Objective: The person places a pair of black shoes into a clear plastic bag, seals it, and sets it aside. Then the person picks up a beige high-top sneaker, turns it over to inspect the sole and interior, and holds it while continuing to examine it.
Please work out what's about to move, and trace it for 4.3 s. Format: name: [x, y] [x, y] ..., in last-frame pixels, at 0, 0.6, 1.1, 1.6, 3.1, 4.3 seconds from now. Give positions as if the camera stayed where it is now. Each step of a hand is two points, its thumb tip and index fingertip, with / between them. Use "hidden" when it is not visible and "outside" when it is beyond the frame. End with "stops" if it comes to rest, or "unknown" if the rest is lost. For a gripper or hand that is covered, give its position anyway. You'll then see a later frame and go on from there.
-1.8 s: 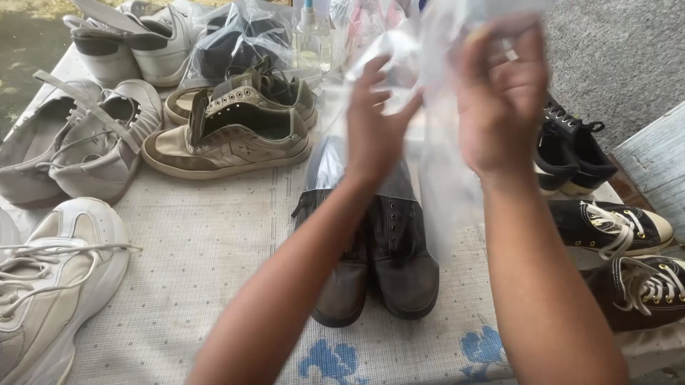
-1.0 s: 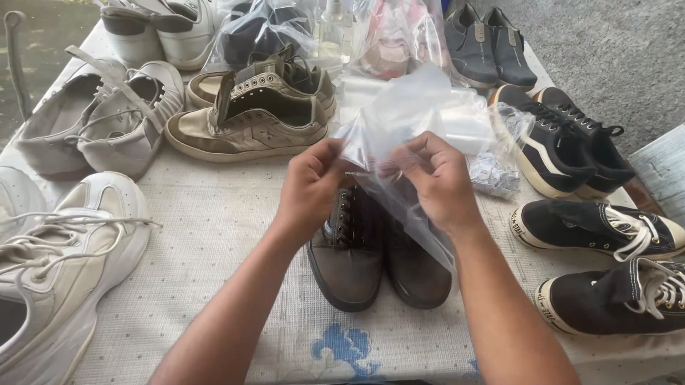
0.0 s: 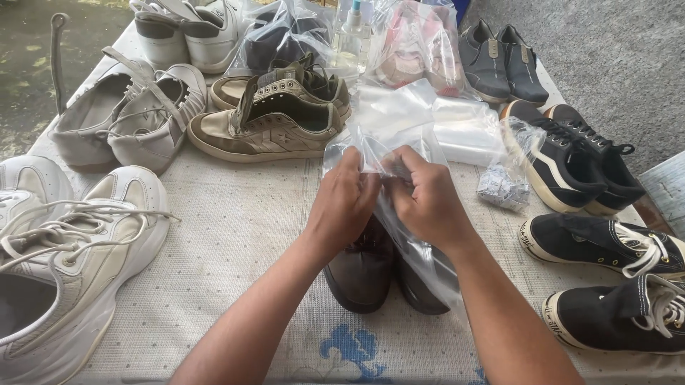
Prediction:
clear plastic zip bag: [398, 171] [390, 164] [396, 175] [390, 163] [398, 135] [409, 115]
left hand: [372, 165]/[367, 176] [354, 160]/[358, 176] [366, 166]/[349, 174] [387, 170]/[366, 149] [346, 155]/[344, 159] [346, 157]/[350, 142]
right hand: [385, 173]/[385, 178] [407, 152]/[409, 160] [389, 197]/[406, 192] [377, 199]/[383, 145] [434, 174]/[440, 169] [441, 167]/[427, 169]

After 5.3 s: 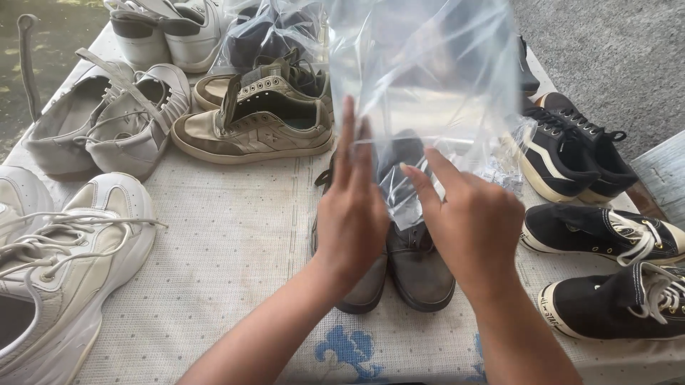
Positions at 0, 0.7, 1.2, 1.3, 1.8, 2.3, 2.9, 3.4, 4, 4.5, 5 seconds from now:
clear plastic zip bag: [423, 91] [417, 151] [369, 159] [369, 159] [361, 132] [371, 189] [380, 194] [406, 203] [398, 191] [389, 201] [360, 175]
left hand: [363, 176]/[370, 119] [527, 249]/[534, 179] [286, 138]/[215, 95] [283, 144]/[213, 106] [237, 13]/outside [280, 117]/[238, 53] [266, 91]/[257, 73] [284, 85]/[296, 96] [286, 78]/[302, 94] [270, 79]/[276, 103] [235, 98]/[223, 64]
right hand: [409, 169]/[428, 147] [447, 175]/[430, 129] [412, 170]/[427, 124] [420, 170]/[445, 113] [493, 146]/[511, 98] [453, 180]/[457, 161] [391, 210]/[371, 166] [356, 193]/[330, 163] [342, 157]/[327, 110] [354, 301]/[307, 249] [464, 150]/[462, 123]

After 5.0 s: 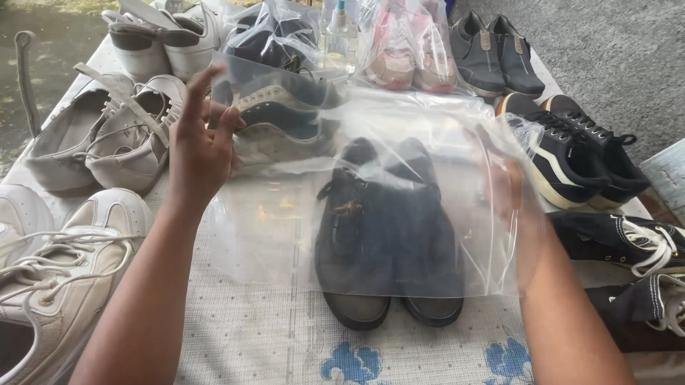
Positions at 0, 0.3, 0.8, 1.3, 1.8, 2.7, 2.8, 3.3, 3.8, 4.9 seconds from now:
clear plastic zip bag: [364, 187] [350, 195] [368, 208] [335, 213] [318, 222] [265, 248] [266, 248] [260, 253] [239, 246] [254, 242]
black lace-up shoe: [425, 235] [425, 235] [425, 235] [425, 235] [420, 234] [442, 253] [441, 254] [443, 264] [514, 224] [428, 239]
black lace-up shoe: [353, 235] [353, 235] [353, 235] [353, 235] [358, 234] [385, 216] [384, 216] [399, 210] [463, 162] [420, 183]
left hand: [235, 111]/[223, 78] [225, 129]/[228, 115] [370, 198]/[343, 160] [342, 210]/[335, 171] [346, 227]/[333, 171] [299, 250]/[274, 202] [298, 243]/[278, 197] [394, 224]/[376, 176] [375, 228]/[356, 182] [385, 240]/[346, 167]
right hand: [471, 159]/[468, 131] [526, 141]/[489, 147] [497, 165]/[485, 137] [425, 171]/[419, 162] [413, 176]/[407, 165] [468, 202]/[442, 178] [467, 199]/[442, 173] [424, 188]/[418, 149] [500, 141]/[497, 100] [429, 240]/[448, 154]

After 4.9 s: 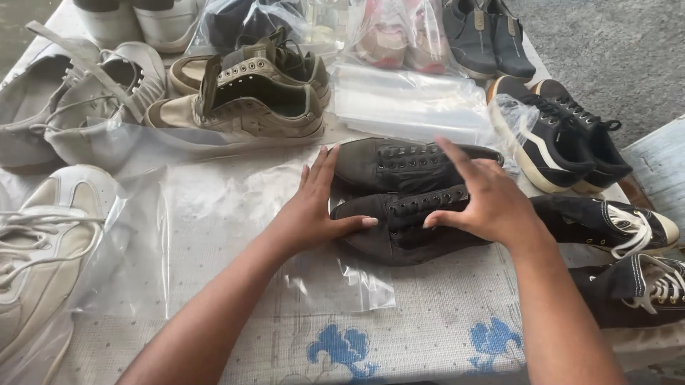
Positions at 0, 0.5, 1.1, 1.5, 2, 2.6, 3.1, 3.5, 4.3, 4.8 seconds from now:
clear plastic zip bag: [236, 230] [236, 230] [248, 226] [243, 227] [243, 224] [254, 217] [250, 219] [251, 216] [270, 232] [275, 227]
black lace-up shoe: [420, 225] [437, 203] [470, 195] [464, 216] [472, 234] [463, 238] [446, 248] [441, 239] [424, 248] [423, 244]
black lace-up shoe: [412, 167] [438, 140] [477, 125] [466, 147] [466, 167] [459, 168] [451, 172] [438, 174] [434, 179] [442, 178]
left hand: [374, 226]/[334, 150] [325, 162]/[324, 172] [375, 208]/[368, 231] [358, 199]/[353, 195] [373, 218]/[386, 191] [379, 219]/[406, 192] [377, 225]/[401, 189] [411, 262]/[414, 186] [398, 161]/[382, 128] [420, 150]/[391, 136]
right hand: [419, 226]/[439, 139] [443, 200]/[471, 126] [505, 179]/[546, 99] [489, 208]/[544, 98] [479, 230]/[499, 120] [463, 232]/[489, 139] [460, 242]/[493, 157] [446, 232]/[475, 153] [440, 236]/[467, 164] [436, 228]/[475, 160]

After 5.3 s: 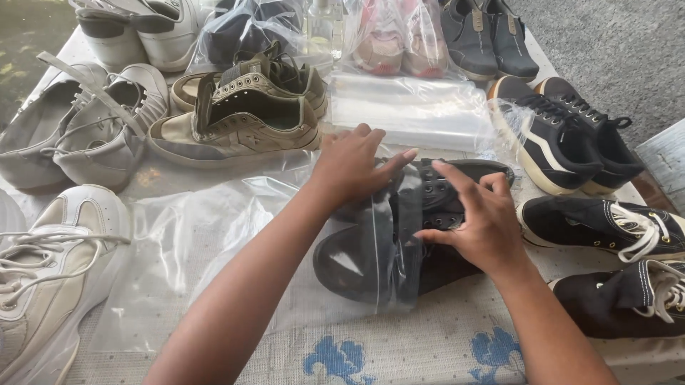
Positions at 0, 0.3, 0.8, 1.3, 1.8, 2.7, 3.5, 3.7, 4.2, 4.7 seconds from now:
black lace-up shoe: [407, 257] [406, 256] [415, 254] [420, 254] [420, 257] [406, 259] [386, 257] [374, 256] [335, 254] [331, 250]
black lace-up shoe: [423, 189] [417, 195] [411, 196] stops
left hand: [411, 152]/[382, 139] [385, 175]/[365, 149] [379, 218]/[366, 159] [390, 271]/[370, 182] [382, 257]/[367, 179] [379, 351]/[395, 214] [396, 287]/[413, 239] [402, 281]/[417, 236] [416, 287]/[437, 247] [400, 289]/[369, 195]
right hand: [417, 240]/[443, 167] [420, 256]/[447, 156] [494, 254]/[516, 194] [496, 244]/[508, 198] [491, 277]/[522, 221] [471, 276]/[483, 235] [461, 275]/[468, 229] [445, 276]/[452, 228] [423, 270]/[420, 219] [422, 275]/[416, 223]

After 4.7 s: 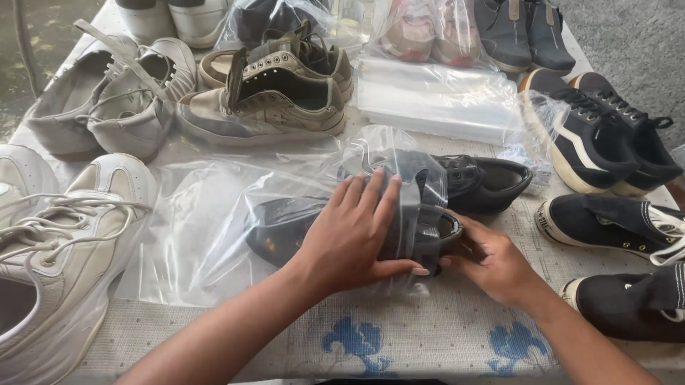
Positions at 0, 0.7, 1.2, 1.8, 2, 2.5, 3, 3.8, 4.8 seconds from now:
clear plastic zip bag: [289, 219] [291, 212] [291, 220] [294, 215] [292, 216] [292, 213] [294, 214] [333, 202] [331, 209]
black lace-up shoe: [351, 235] [337, 232] [320, 241] [310, 246] [296, 245] [273, 247] stops
black lace-up shoe: [439, 182] [439, 182] [439, 182] [439, 182] [439, 182] [439, 182] [435, 184] [457, 186] [437, 185]
left hand: [422, 276]/[397, 180] [382, 300]/[380, 191] [410, 287]/[418, 197] [314, 250]/[289, 185] [314, 249]/[296, 181] [321, 189]/[311, 156] [395, 134]/[375, 130] [434, 129]/[405, 118] [215, 126]/[188, 124]
right hand: [443, 265]/[440, 213] [410, 272]/[414, 213] [409, 266]/[417, 216] [404, 256]/[402, 229] [401, 257]/[392, 244] [465, 225]/[483, 240] [541, 149]/[529, 148] [585, 150]/[564, 163] [405, 120]/[402, 104]

